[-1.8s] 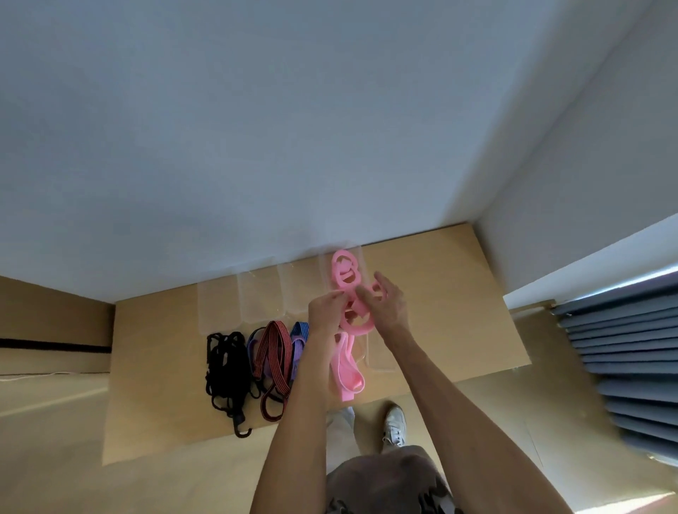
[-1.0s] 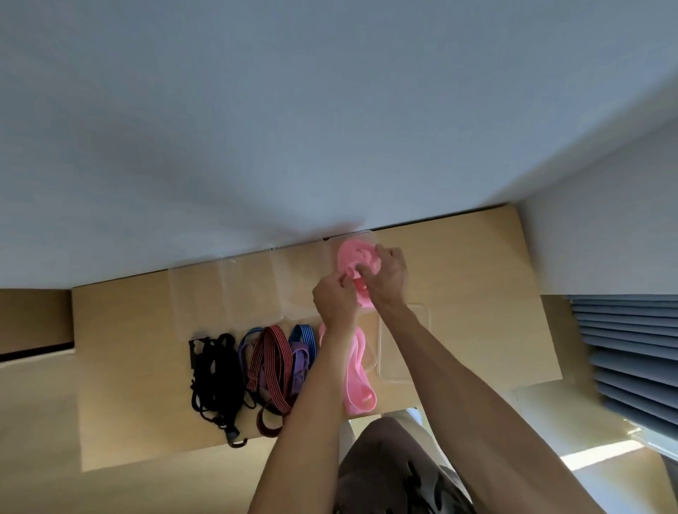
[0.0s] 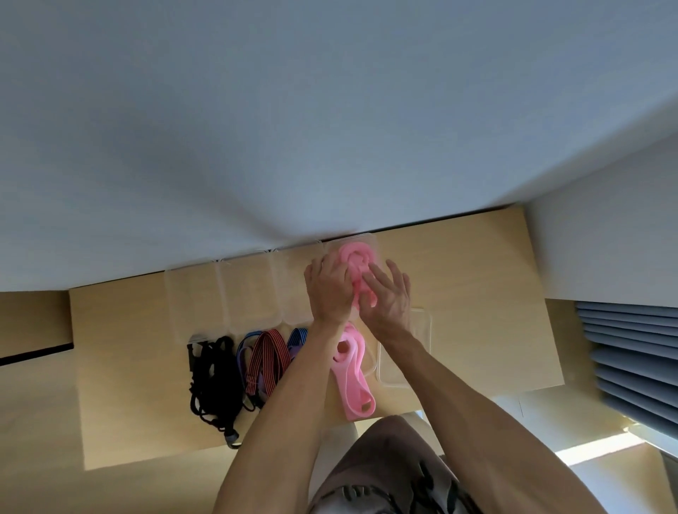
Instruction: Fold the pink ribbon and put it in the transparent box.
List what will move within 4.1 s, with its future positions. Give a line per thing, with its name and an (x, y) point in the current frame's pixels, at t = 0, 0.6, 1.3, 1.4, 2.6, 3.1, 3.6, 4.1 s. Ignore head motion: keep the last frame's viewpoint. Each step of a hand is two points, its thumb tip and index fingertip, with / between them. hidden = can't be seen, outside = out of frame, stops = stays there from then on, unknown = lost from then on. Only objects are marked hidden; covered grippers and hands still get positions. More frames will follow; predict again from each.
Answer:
pink figure-eight elastic band: (359, 272) (358, 271) (361, 280) (361, 280) (361, 280) (361, 280) (381, 285) (376, 280)
transparent plastic box: (355, 269) (355, 269) (355, 269) (355, 269) (355, 269) (355, 269) (381, 290) (380, 282)
transparent lid with label: (405, 348) (405, 348) (399, 342) (400, 341) (407, 292) (358, 278) (379, 282) (376, 276)
left hand: (344, 267)/(344, 267) (345, 281)/(347, 268) (375, 326)/(381, 327) (378, 344)/(381, 342) (386, 306)/(391, 303) (327, 299)/(334, 303) (344, 295)/(356, 301) (345, 283)/(357, 286)
right hand: (370, 294)/(365, 278) (362, 298)/(361, 268) (415, 342)/(423, 324) (419, 346)/(422, 334) (452, 298)/(447, 287) (386, 287)/(386, 273) (410, 284)/(403, 281) (409, 274)/(402, 272)

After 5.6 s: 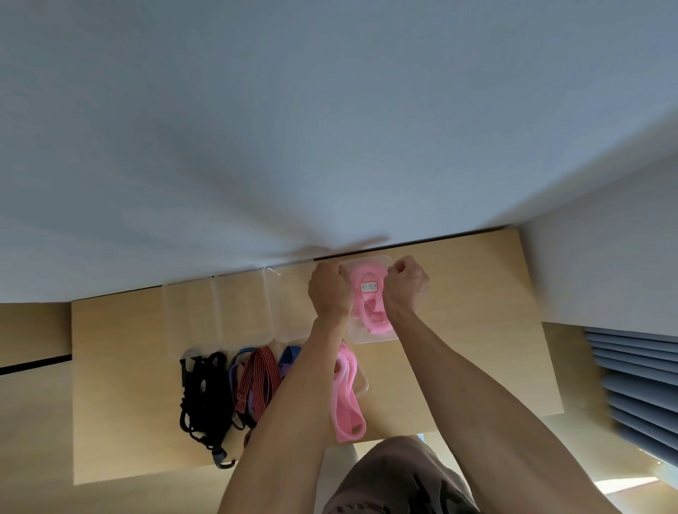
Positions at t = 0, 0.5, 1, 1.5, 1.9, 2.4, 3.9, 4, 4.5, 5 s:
pink figure-eight elastic band: (370, 298) (370, 298) (370, 298) (370, 298) (370, 298) (370, 298) (370, 298) (370, 298) (371, 291) (394, 278)
transparent plastic box: (370, 302) (369, 303) (366, 305) (367, 306) (369, 304) (370, 303) (369, 303) (368, 302) (370, 293) (393, 280)
transparent lid with label: (370, 297) (367, 296) (366, 298) (366, 299) (370, 297) (369, 297) (368, 298) (367, 297) (370, 289) (393, 276)
left hand: (337, 268)/(344, 274) (334, 324)/(344, 327) (336, 334)/(345, 332) (345, 347)/(345, 339) (339, 340)/(339, 326) (346, 295)/(347, 291) (335, 264)/(340, 268) (335, 273)/(342, 276) (351, 294)/(349, 309) (383, 286)/(379, 290)
right hand: (399, 276)/(391, 273) (404, 332)/(396, 316) (403, 331)/(395, 326) (405, 347)/(396, 331) (402, 340)/(394, 339) (402, 307)/(395, 299) (393, 268)/(389, 270) (396, 277)/(393, 273) (394, 294)/(398, 284) (421, 290)/(422, 273)

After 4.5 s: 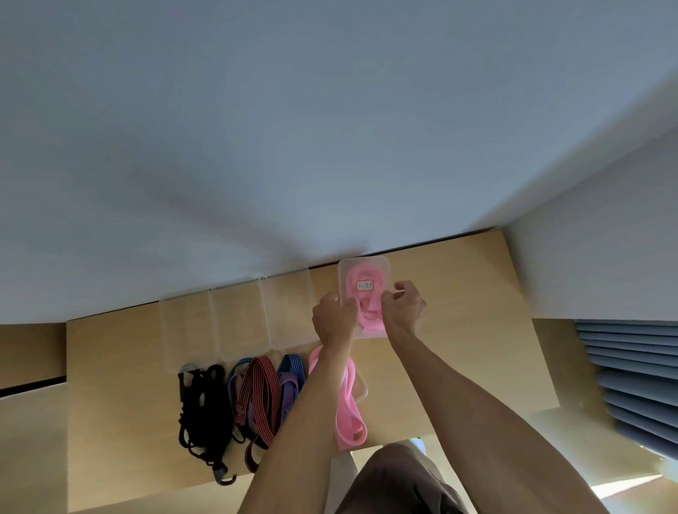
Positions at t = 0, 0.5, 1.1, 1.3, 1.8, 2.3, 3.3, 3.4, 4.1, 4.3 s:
pink figure-eight elastic band: (367, 297) (388, 283) (395, 278) (396, 283) stops
transparent plastic box: (366, 299) (388, 285) (397, 281) (394, 294) stops
transparent lid with label: (366, 295) (387, 281) (395, 276) stops
pink figure-eight elastic band: (349, 403) (349, 403) (349, 403) (349, 403) (341, 383) (344, 383) (331, 344) (314, 342) (257, 339) (285, 331)
left hand: (347, 299)/(346, 314) (378, 290)/(375, 294) (358, 305)/(355, 303) (319, 359)/(324, 359) (312, 371)/(314, 385) (320, 373)/(326, 383) (259, 431)/(286, 418) (234, 434)/(260, 419) (106, 476)/(144, 474) (163, 457)/(184, 452)
right hand: (390, 297)/(392, 288) (415, 292)/(415, 276) (412, 306)/(412, 287) (372, 345)/(363, 332) (339, 377)/(346, 377) (340, 387)/(337, 383) (333, 433)/(335, 425) (306, 449)/(311, 438) (195, 473)/(190, 451) (231, 456)/(223, 434)

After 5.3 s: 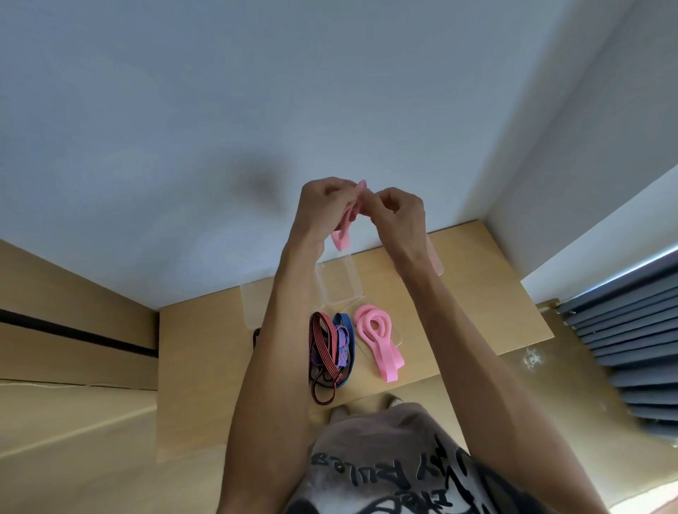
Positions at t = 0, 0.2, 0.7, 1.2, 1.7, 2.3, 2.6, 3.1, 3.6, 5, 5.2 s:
pink figure-eight elastic band: (347, 219) (352, 226) (349, 201) (353, 206) (353, 233) (375, 244) (392, 252) (397, 240) (411, 227) (430, 211) (429, 212)
left hand: (355, 193)/(359, 200) (370, 190)/(366, 190) (328, 176)/(334, 173) (350, 166)/(361, 160) (329, 171)/(335, 169) (349, 263)/(368, 284) (376, 292)/(387, 278) (381, 220)/(388, 217) (387, 214)/(399, 213) (403, 210)/(413, 214) (398, 213)/(402, 209)
right hand: (363, 187)/(364, 216) (365, 181)/(365, 211) (371, 215)/(376, 227) (368, 245)/(380, 214) (343, 212)/(332, 204) (372, 207)/(362, 213) (391, 209)/(382, 212) (402, 216)/(394, 223) (421, 201)/(412, 202) (448, 200)/(445, 198) (450, 199)/(447, 195)

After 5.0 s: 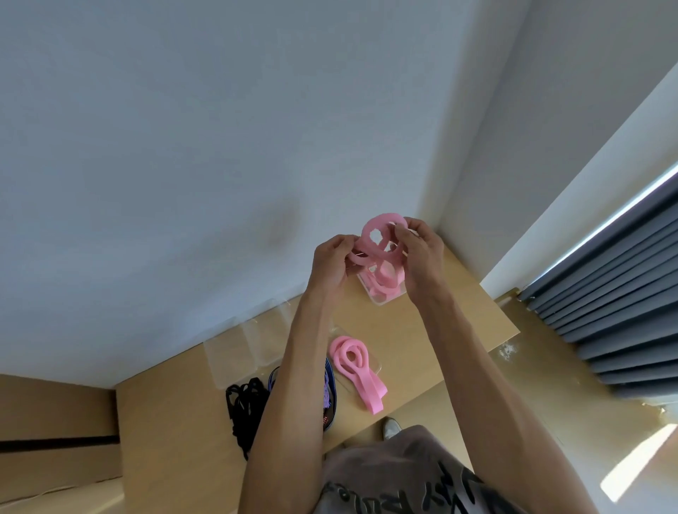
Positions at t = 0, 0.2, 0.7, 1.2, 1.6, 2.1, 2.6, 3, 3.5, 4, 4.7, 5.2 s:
pink figure-eight elastic band: (379, 244) (378, 245) (376, 241) (382, 240) (372, 235) (363, 245) (363, 248) (363, 248) (364, 259) (357, 252) (360, 257) (341, 289)
left hand: (354, 245)/(364, 248) (350, 248)/(353, 243) (366, 245)/(365, 234) (376, 238)/(381, 240) (368, 232)/(374, 237) (337, 250)/(343, 251) (349, 262)/(354, 263) (348, 259)/(352, 255) (342, 270)/(346, 266) (356, 243)/(349, 248) (341, 258)/(341, 260) (331, 298)/(331, 286)
right hand: (394, 230)/(391, 229) (396, 229)/(392, 226) (387, 235)/(384, 235) (396, 226)/(391, 220) (381, 225)/(380, 236) (385, 248)/(379, 242) (381, 250)/(374, 239) (378, 245)/(373, 236) (393, 251)/(386, 249) (366, 238)/(360, 247) (366, 255)/(364, 250) (351, 282)/(355, 274)

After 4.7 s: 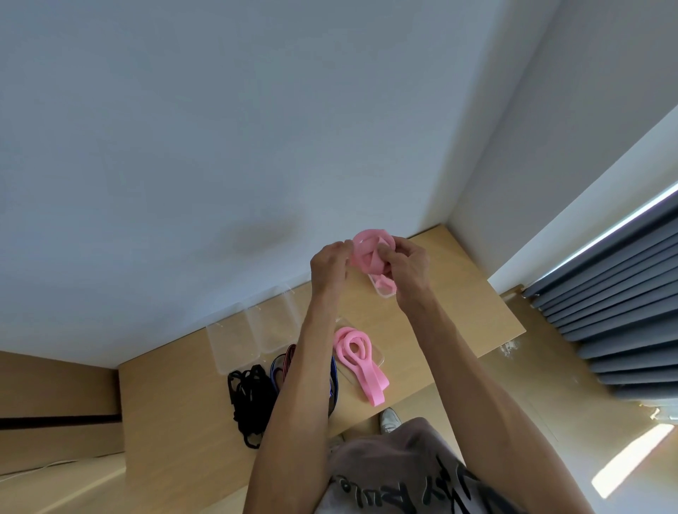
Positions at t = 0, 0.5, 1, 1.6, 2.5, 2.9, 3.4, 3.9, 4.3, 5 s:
pink figure-eight elastic band: (372, 251) (349, 283) (314, 303) (312, 297) (310, 295) (312, 302) stops
pink figure-eight elastic band: (360, 364) (360, 364) (360, 364) (360, 364) (360, 364) (360, 364) (355, 358) (360, 363) (359, 360) (339, 287)
left hand: (352, 251)/(352, 253) (339, 291)/(340, 278) (301, 311)/(298, 301) (292, 295)/(299, 287) (299, 301)/(302, 297) (301, 306)/(302, 302) (326, 330)/(328, 333) (342, 340)/(340, 342) (338, 345)/(344, 347) (325, 283)/(325, 279)
right hand: (379, 249)/(377, 244) (360, 275)/(365, 268) (327, 289)/(331, 281) (319, 291)/(315, 290) (319, 299)/(314, 290) (317, 311)/(313, 291) (356, 331)/(351, 322) (361, 351)/(367, 338) (371, 337)/(365, 336) (345, 266)/(351, 260)

